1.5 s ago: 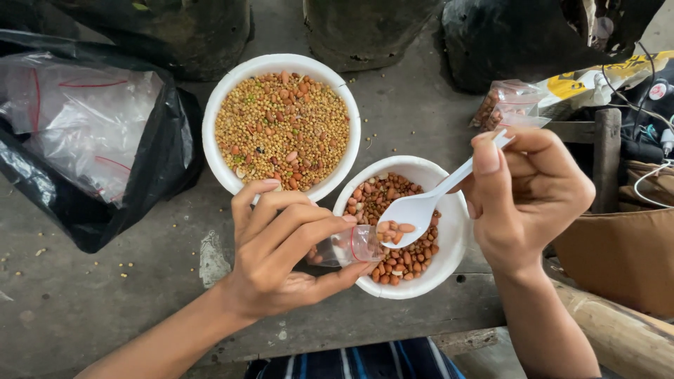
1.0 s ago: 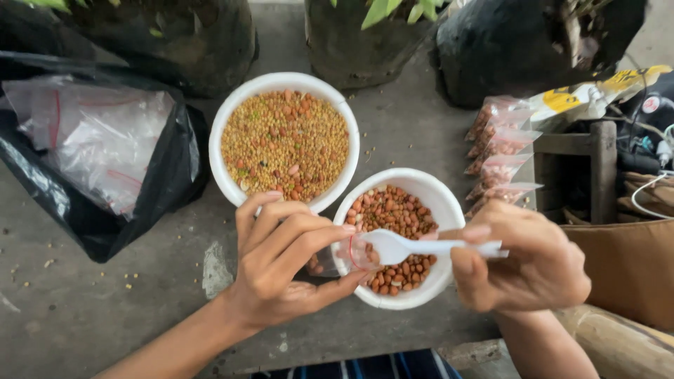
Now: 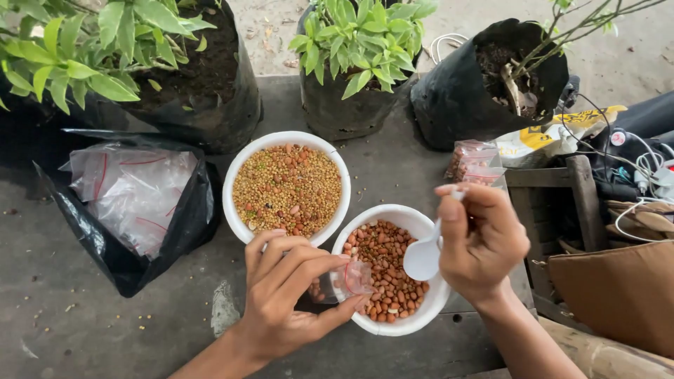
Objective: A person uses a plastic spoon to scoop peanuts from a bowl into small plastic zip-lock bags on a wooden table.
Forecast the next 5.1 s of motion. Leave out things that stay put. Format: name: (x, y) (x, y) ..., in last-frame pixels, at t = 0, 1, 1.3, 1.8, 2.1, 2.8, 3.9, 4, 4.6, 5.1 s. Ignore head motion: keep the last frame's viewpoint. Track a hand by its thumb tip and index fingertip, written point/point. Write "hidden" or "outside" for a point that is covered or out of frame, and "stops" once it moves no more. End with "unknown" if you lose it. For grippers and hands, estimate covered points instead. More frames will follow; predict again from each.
white plastic spoon: (432, 245) (393, 252) (403, 242) (408, 235) (401, 253) (422, 246) (408, 240) (419, 233) (401, 230) (422, 226)
left hand: (368, 293)/(343, 265) (368, 295)/(344, 268) (368, 296)/(343, 266) (368, 293)/(342, 266) (367, 293)/(344, 262) (357, 299)/(336, 257) (359, 312)/(344, 267) (361, 311)/(344, 268) (362, 308)/(347, 267) (376, 298)/(355, 264)
right hand: (451, 204)/(454, 194) (400, 217)/(405, 215) (417, 194)/(420, 198) (439, 179)/(440, 194) (441, 212)/(449, 219) (507, 249)/(518, 242) (424, 199)/(435, 205) (441, 188)/(452, 196) (415, 191)/(426, 196) (453, 170)/(456, 187)

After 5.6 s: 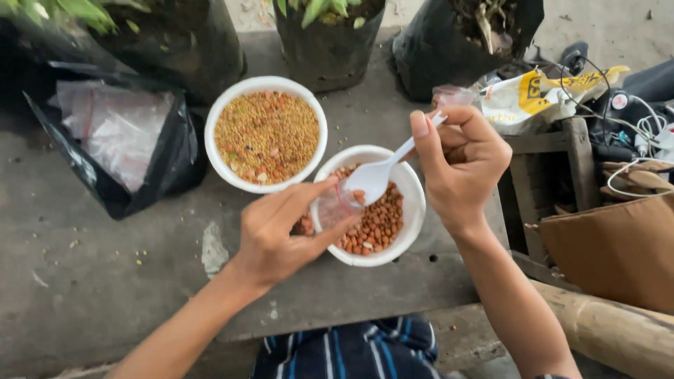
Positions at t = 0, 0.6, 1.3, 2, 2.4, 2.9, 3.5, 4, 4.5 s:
white plastic spoon: (386, 166) (376, 195) (394, 157) (376, 171) (372, 172) (374, 172) (368, 205) (379, 170) (384, 165)
small clear zip-lock bag of peanuts: (325, 212) (330, 217) (316, 200) (320, 211) (318, 209) (315, 210) (311, 211) (256, 175) (323, 224)
left hand: (357, 219)/(334, 184) (355, 223)/(334, 192) (337, 210)/(315, 178) (347, 226)/(322, 190) (348, 224)/(325, 189) (347, 224)/(324, 187) (346, 223)/(324, 187) (238, 170)/(285, 152) (351, 240)/(328, 201)
right hand: (418, 116)/(426, 131) (410, 177)/(423, 168) (438, 128)/(451, 134) (379, 131)/(393, 138) (384, 125)/(395, 137) (405, 119)/(414, 144) (394, 231)/(409, 207) (382, 139)/(400, 140) (392, 138)/(402, 150)

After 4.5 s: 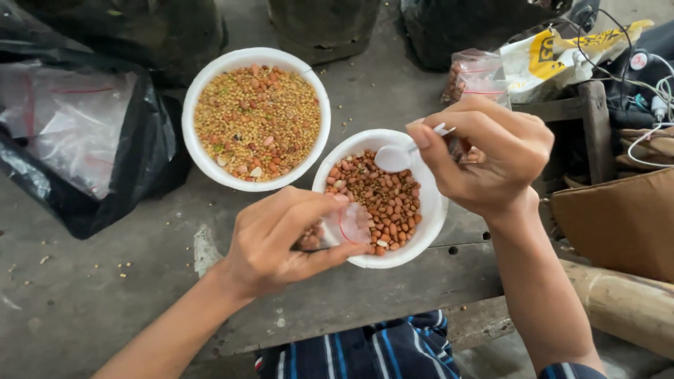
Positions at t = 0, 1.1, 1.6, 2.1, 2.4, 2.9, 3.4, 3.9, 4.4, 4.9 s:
white plastic spoon: (404, 153) (402, 162) (408, 169) (396, 199) (428, 157) (398, 156) (390, 174) (411, 162) (400, 173) (387, 193)
left hand: (368, 244)/(339, 201) (362, 236)/(338, 193) (362, 228)/(338, 194) (364, 227)/(340, 190) (364, 228)/(340, 192) (363, 229)/(339, 193) (362, 227)/(338, 193) (363, 229)/(339, 193) (363, 228)/(339, 192) (360, 225)/(339, 191)
right hand: (415, 119)/(425, 133) (423, 94)/(418, 126) (439, 95)/(431, 127) (429, 200)/(436, 183) (501, 116)/(480, 116) (414, 108)/(424, 128) (391, 119)/(407, 152) (435, 85)/(421, 117) (421, 117)/(428, 146) (410, 169)/(427, 161)

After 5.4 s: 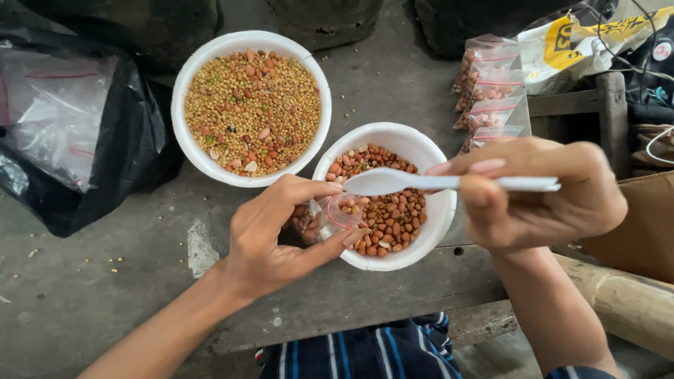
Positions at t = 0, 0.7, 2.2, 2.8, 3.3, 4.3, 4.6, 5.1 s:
white plastic spoon: (409, 181) (416, 151) (404, 171) (415, 165) (379, 219) (419, 139) (414, 169) (391, 167)
small clear zip-lock bag of peanuts: (324, 216) (270, 184) (329, 225) (330, 225) (313, 224) (299, 225) (314, 226) (317, 220)
left hand: (358, 228)/(334, 190) (263, 206)/(286, 165) (359, 240)/(336, 200) (361, 239)/(339, 203) (352, 237)/(325, 198) (335, 240)/(317, 193) (351, 242)/(332, 202) (355, 232)/(330, 194)
right hand: (473, 158)/(462, 190) (429, 111)/(449, 128) (409, 107)/(428, 149) (449, 89)/(446, 128) (453, 243)/(456, 222) (446, 47)/(424, 67) (400, 82)/(411, 100) (379, 99)/(375, 116)

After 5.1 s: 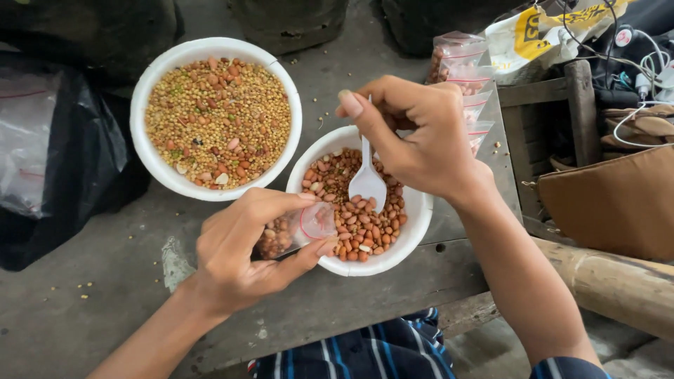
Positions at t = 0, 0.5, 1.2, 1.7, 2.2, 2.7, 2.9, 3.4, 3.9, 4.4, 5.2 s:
white plastic spoon: (366, 171) (378, 163) (363, 156) (355, 196) (361, 195) (376, 160) (370, 169) (366, 172) (385, 155) (374, 135) (369, 138)
small clear zip-lock bag of peanuts: (294, 230) (296, 233) (293, 231) (289, 228) (283, 231) (288, 240) (279, 226) (235, 181) (239, 184) (243, 192) (297, 226)
left hand: (334, 239)/(305, 203) (337, 241)/(309, 207) (331, 232)/(302, 199) (331, 232)/(299, 197) (325, 230)/(292, 196) (317, 244)/(302, 209) (269, 227)/(302, 192) (263, 197)/(279, 135) (249, 182)/(285, 135) (209, 163)/(289, 140) (318, 250)/(307, 191)
right hand: (348, 103)/(346, 120) (377, 61)/(362, 91) (383, 62)/(377, 93) (399, 161)/(406, 158) (429, 181)/(436, 159) (386, 97)/(399, 109) (367, 105)/(375, 121) (360, 106)/(380, 128) (400, 83)/(392, 107) (401, 86)/(392, 82) (375, 113)/(383, 101)

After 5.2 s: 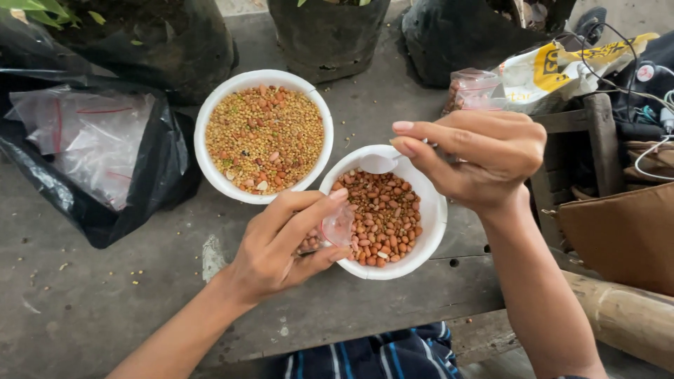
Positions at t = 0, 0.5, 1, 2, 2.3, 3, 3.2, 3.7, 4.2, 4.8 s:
white plastic spoon: (390, 157) (387, 170) (391, 163) (388, 170) (406, 164) (396, 179) (390, 186) (381, 198) (407, 176) (406, 148)
small clear zip-lock bag of peanuts: (324, 230) (323, 229) (320, 228) (321, 228) (321, 226) (317, 228) (316, 228) (317, 226) (315, 223) (279, 184)
left hand: (341, 252)/(334, 200) (345, 251)/(332, 198) (342, 245)/(329, 197) (344, 243)/(330, 192) (349, 241)/(325, 188) (353, 239)/(330, 189) (353, 239)/(330, 189) (351, 235)/(334, 192) (345, 233)/(326, 194) (299, 204)/(305, 149)
right hand: (396, 136)/(403, 126) (397, 113)/(404, 135) (405, 109)/(412, 128) (406, 101)/(398, 121) (438, 83)/(422, 111) (446, 98)/(427, 129) (442, 123)/(429, 140) (407, 183)/(420, 164) (468, 141)/(466, 143) (448, 102)/(446, 106)

